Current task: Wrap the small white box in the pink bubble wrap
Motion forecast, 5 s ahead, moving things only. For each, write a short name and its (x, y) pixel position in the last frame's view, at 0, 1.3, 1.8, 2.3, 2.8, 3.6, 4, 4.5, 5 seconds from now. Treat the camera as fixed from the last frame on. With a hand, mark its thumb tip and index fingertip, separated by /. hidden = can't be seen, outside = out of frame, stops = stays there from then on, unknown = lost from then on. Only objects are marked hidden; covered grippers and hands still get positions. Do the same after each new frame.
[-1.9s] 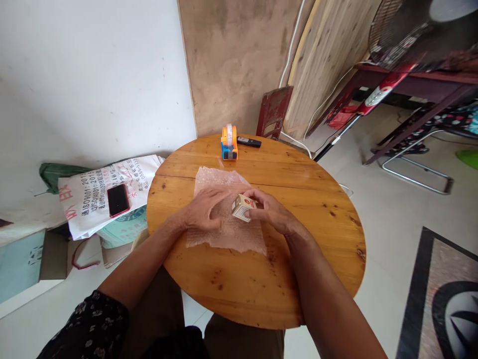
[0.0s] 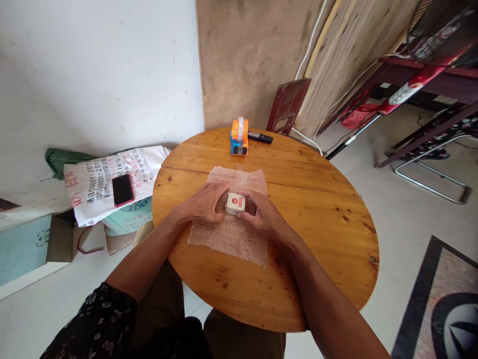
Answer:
pink bubble wrap sheet: (232, 214) (235, 214) (244, 196) (243, 201) (240, 199) (238, 198) (240, 198) (243, 197) (247, 198)
left hand: (222, 216)/(233, 183) (213, 241)/(220, 242) (230, 193)/(228, 194) (234, 201)/(229, 200) (225, 199)/(220, 199) (217, 203)/(200, 204) (217, 203)/(211, 205) (233, 204)/(226, 204) (233, 207)/(234, 210)
right hand: (238, 213)/(233, 194) (237, 217)/(235, 191) (261, 192)/(255, 183) (257, 206)/(253, 195) (236, 215)/(231, 210) (235, 214)/(228, 207) (234, 213)/(228, 208) (233, 214)/(228, 210) (232, 216)/(234, 199)

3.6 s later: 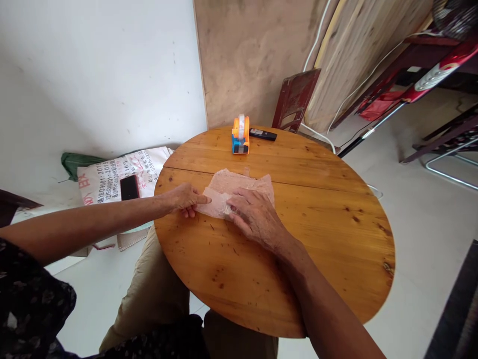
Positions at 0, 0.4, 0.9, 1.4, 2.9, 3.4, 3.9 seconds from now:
small white box: (230, 207) (230, 207) hidden hidden (234, 211) (237, 213) (238, 214)
left hand: (215, 203)/(199, 203) (215, 203)/(209, 205) (231, 204)/(223, 204) (230, 206)/(232, 210) (218, 202)/(212, 204) (232, 210)/(232, 209) (231, 215)/(240, 213)
right hand: (233, 214)/(227, 206) (232, 213)/(226, 208) (232, 214)/(226, 209) (231, 216)/(233, 199) (232, 220)/(230, 204) stops

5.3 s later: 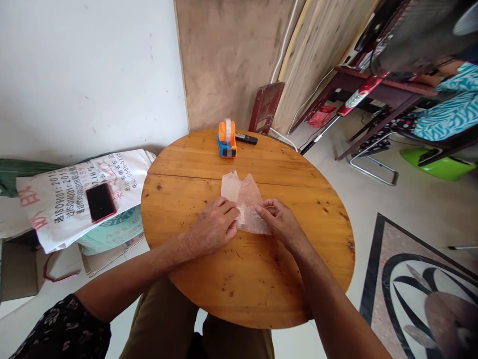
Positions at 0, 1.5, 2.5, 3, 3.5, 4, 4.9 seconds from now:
pink bubble wrap sheet: (243, 203) (235, 199) (236, 203) (235, 204) (235, 204) (234, 203) (233, 207)
strip of clear tape: (233, 174) (233, 174) (233, 174) (233, 174) (233, 174) (237, 179) (246, 192)
left hand: (234, 219)/(238, 220) (238, 214)/(234, 211) (234, 220)/(236, 209) (236, 218)/(246, 209) (236, 218)/(246, 209) (237, 218)/(239, 214) (232, 216)/(233, 206)
right hand: (256, 208)/(260, 210) (250, 220)/(241, 196) (242, 176)/(238, 172) (237, 182)/(236, 171) (233, 182)/(243, 187) (233, 184)/(240, 186) (240, 195)/(248, 193)

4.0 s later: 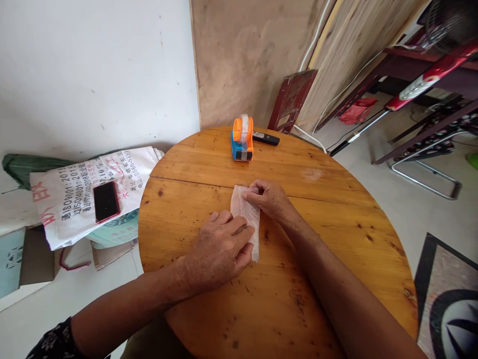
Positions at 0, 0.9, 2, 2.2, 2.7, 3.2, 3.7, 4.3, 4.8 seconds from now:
small white box: (242, 237) (241, 234) (236, 249) (238, 250) (246, 239) (245, 236) (252, 228) (255, 228) (257, 233)
pink bubble wrap sheet: (245, 220) (244, 226) (237, 246) (239, 247) (244, 236) (244, 232) (252, 226) (254, 227) (257, 231)
strip of clear tape: (251, 189) (263, 214) (237, 275) (241, 278) (247, 234) (252, 198) (259, 201) (262, 204) (264, 212)
left hand: (247, 241)/(250, 235) (241, 237)/(243, 225) (232, 255)/(240, 239) (230, 252)/(240, 236) (242, 234)/(238, 230) (248, 214)/(239, 224) (252, 238)/(248, 202) (253, 241)/(251, 214) (253, 245)/(247, 223)
right hand: (245, 194)/(254, 197) (253, 219)/(265, 215) (249, 258)/(244, 263) (250, 259)/(245, 267) (248, 228)/(251, 229) (245, 236)/(249, 203) (259, 223)/(259, 199) (264, 215)/(263, 204) (267, 217)/(268, 220)

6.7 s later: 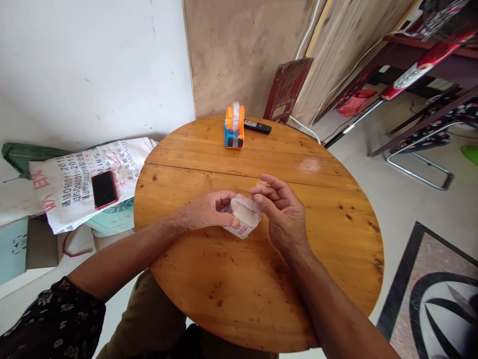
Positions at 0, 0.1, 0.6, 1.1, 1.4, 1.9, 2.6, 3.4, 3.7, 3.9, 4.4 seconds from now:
small white box: (243, 217) (242, 218) (238, 215) (233, 208) (231, 205) (229, 204) (234, 204) (234, 208) stops
pink bubble wrap sheet: (243, 215) (242, 216) (237, 213) (231, 206) (228, 203) (227, 202) (231, 202) (233, 209) stops
strip of clear tape: (258, 195) (257, 198) (245, 205) hidden hidden hidden hidden hidden hidden hidden hidden
left hand: (242, 228)/(245, 209) (240, 227)/(245, 208) (241, 214)/(241, 207) (236, 196)/(235, 203) (234, 193)/(235, 198) (234, 193)/(234, 197) (233, 196)/(236, 195) (231, 202)/(236, 188) (231, 203)/(239, 198) (231, 203)/(238, 198) (226, 195)/(235, 187)
right hand: (255, 193)/(260, 176) (255, 195)/(264, 177) (249, 201)/(249, 196) (247, 207)/(230, 198) (246, 209)/(229, 197) (245, 209)/(226, 202) (237, 213)/(238, 189) (238, 213)/(234, 195) (238, 212)/(234, 195) (239, 212)/(233, 198) (248, 204)/(245, 194)

